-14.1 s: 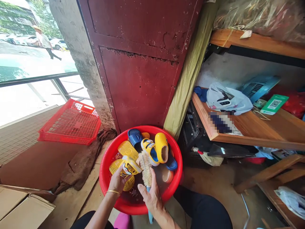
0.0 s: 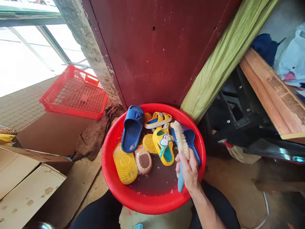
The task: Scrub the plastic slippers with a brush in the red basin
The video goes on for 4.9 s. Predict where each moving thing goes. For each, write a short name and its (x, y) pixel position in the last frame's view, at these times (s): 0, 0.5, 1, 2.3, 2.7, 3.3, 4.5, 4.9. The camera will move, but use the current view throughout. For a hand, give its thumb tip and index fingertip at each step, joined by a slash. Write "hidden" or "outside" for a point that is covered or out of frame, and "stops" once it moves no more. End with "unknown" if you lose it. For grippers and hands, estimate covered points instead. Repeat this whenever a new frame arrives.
scrub brush with blue handle: (182, 149) (177, 151) (176, 151) (161, 153) (168, 147) (165, 147) (161, 149) (161, 149)
right hand: (180, 151)/(180, 155) (177, 154)/(176, 152) (176, 154)/(175, 151) (161, 166)/(162, 152) (172, 161)/(173, 147) (169, 158)/(170, 147) (164, 163)/(167, 150) unknown

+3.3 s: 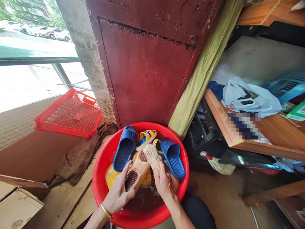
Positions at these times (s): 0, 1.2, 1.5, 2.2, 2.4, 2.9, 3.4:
scrub brush with blue handle: (153, 160) (151, 163) (150, 163) (150, 163) (149, 164) (148, 164) (149, 160)
beige slipper with brown tread: (137, 173) (136, 169) (135, 168) (138, 170) (138, 170) (138, 171) (137, 167)
left hand: (133, 188)/(131, 162) (136, 179)/(129, 166) (131, 169)/(129, 166) (135, 175)/(135, 167) (136, 175)/(134, 167) (137, 176)/(136, 167) (139, 178)/(133, 168)
right hand: (157, 171)/(158, 161) (153, 177)/(156, 164) unknown

